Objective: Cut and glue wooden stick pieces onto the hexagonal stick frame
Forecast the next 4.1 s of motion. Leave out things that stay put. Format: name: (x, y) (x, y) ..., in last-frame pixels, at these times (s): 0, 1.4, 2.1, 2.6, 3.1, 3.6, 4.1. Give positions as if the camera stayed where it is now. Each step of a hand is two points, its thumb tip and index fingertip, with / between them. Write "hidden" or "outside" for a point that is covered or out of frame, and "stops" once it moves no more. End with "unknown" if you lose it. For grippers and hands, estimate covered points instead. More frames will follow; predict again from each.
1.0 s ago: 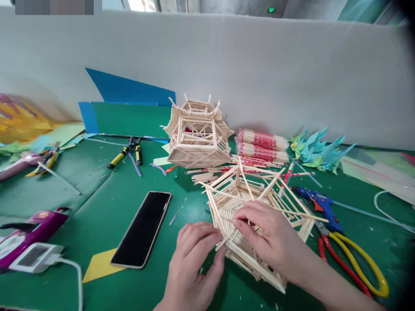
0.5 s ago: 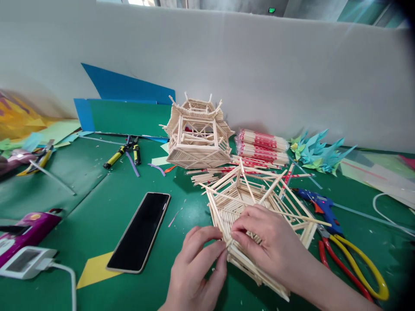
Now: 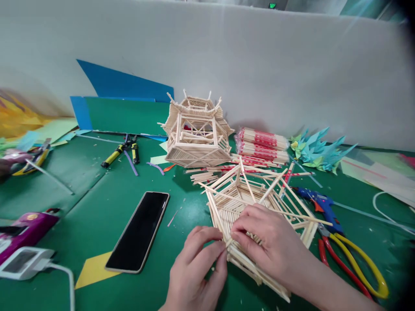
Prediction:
short wooden stick piece: (228, 244) (231, 242) (230, 241) (225, 250) (227, 246) (225, 248) (217, 243)
left hand: (219, 250)/(229, 254) (221, 250)/(237, 246) (220, 251)/(236, 247) (222, 252)/(231, 242) (221, 251)/(232, 253) (220, 252)/(230, 249) (227, 250)/(231, 237)
right hand: (234, 234)/(234, 242) (235, 233)/(232, 240) (234, 234)/(231, 237) (240, 234)/(233, 240) (240, 239)/(232, 243) (245, 239)/(234, 239) (346, 239)/(350, 220)

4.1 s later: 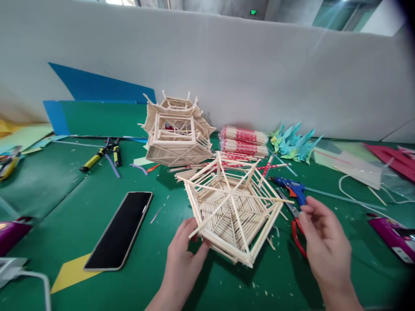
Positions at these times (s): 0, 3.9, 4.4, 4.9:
hexagonal wooden stick frame: (233, 210) (220, 202) stops
short wooden stick piece: (195, 232) (171, 196) stops
left hand: (204, 237)/(208, 225) (185, 257)/(167, 294) (76, 216)/(71, 241) (154, 192)/(149, 207)

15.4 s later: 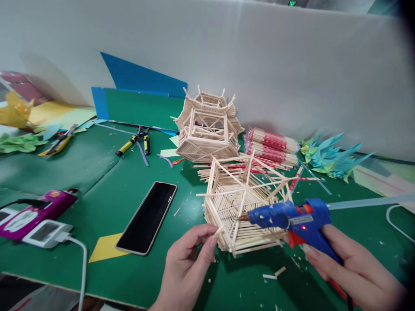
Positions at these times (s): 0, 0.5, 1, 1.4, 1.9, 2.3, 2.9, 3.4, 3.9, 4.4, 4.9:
hexagonal wooden stick frame: (246, 204) (246, 204) (246, 204) (248, 206) (249, 207) (258, 223) stops
blue hot glue gun: (300, 220) (374, 211) (332, 208) (346, 222) stops
short wooden stick piece: (218, 232) (213, 226) (230, 249) (219, 236) (213, 220) (217, 212) (220, 249) (220, 247) (219, 247) (214, 250) (217, 247)
left hand: (216, 238)/(221, 234) (213, 239)/(211, 233) (221, 259)/(229, 263) (213, 249)/(216, 248) (207, 228)/(208, 228) (213, 218)/(215, 218) (212, 263)/(221, 261) (212, 260)/(222, 259) (214, 255)/(221, 261) (211, 255)/(216, 256) (213, 255)/(218, 258)
right hand: (304, 247)/(306, 240) (371, 221)/(367, 221) (343, 220)/(348, 201) (282, 241)/(277, 223) (299, 227)/(293, 205) (318, 270)/(312, 235) (285, 255)/(276, 238) (253, 242)/(241, 233) (239, 248)/(227, 256) stops

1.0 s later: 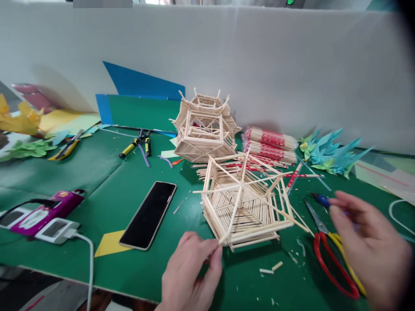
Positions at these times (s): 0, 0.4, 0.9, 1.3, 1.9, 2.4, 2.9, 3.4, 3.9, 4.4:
hexagonal wooden stick frame: (244, 203) (243, 203) (245, 204) (254, 219) stops
blue hot glue gun: (327, 203) (341, 216) stops
short wooden stick piece: (222, 241) (212, 229) (207, 215) (211, 207) (213, 241) (213, 239) (212, 239) (207, 242) (210, 239) (211, 239)
left hand: (213, 250)/(220, 253) (206, 241)/(209, 240) (202, 222)/(203, 223) (207, 212)/(210, 213) (205, 254)/(212, 251) (206, 252)/(213, 250) (207, 246)/(213, 251) (204, 247)/(208, 247) stops
right hand: (336, 213)/(341, 195) (274, 234)/(269, 217) (290, 220)/(286, 200) (309, 261)/(305, 229) (272, 245)/(262, 228) (242, 233)/(231, 225) (229, 239)/(218, 247) (228, 241)/(218, 247) (228, 241)/(218, 245) (234, 234)/(218, 233)

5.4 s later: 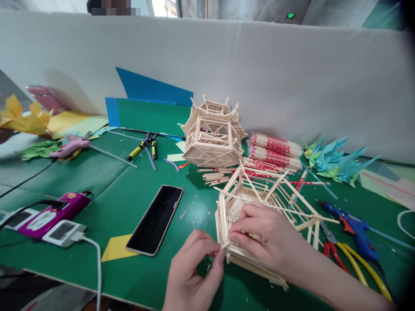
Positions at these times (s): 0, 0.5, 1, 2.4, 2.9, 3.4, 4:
left hand: (220, 251)/(224, 258) (219, 253)/(221, 252) (202, 247)/(209, 247) (219, 251)/(228, 253) (219, 252)/(229, 253) (218, 251)/(230, 254) (222, 255)/(228, 242)
right hand: (231, 234)/(234, 244) (236, 233)/(233, 237) (336, 226)/(332, 215) (232, 235)/(234, 245) (230, 234)/(235, 245) (229, 234)/(234, 242) (326, 209)/(309, 203)

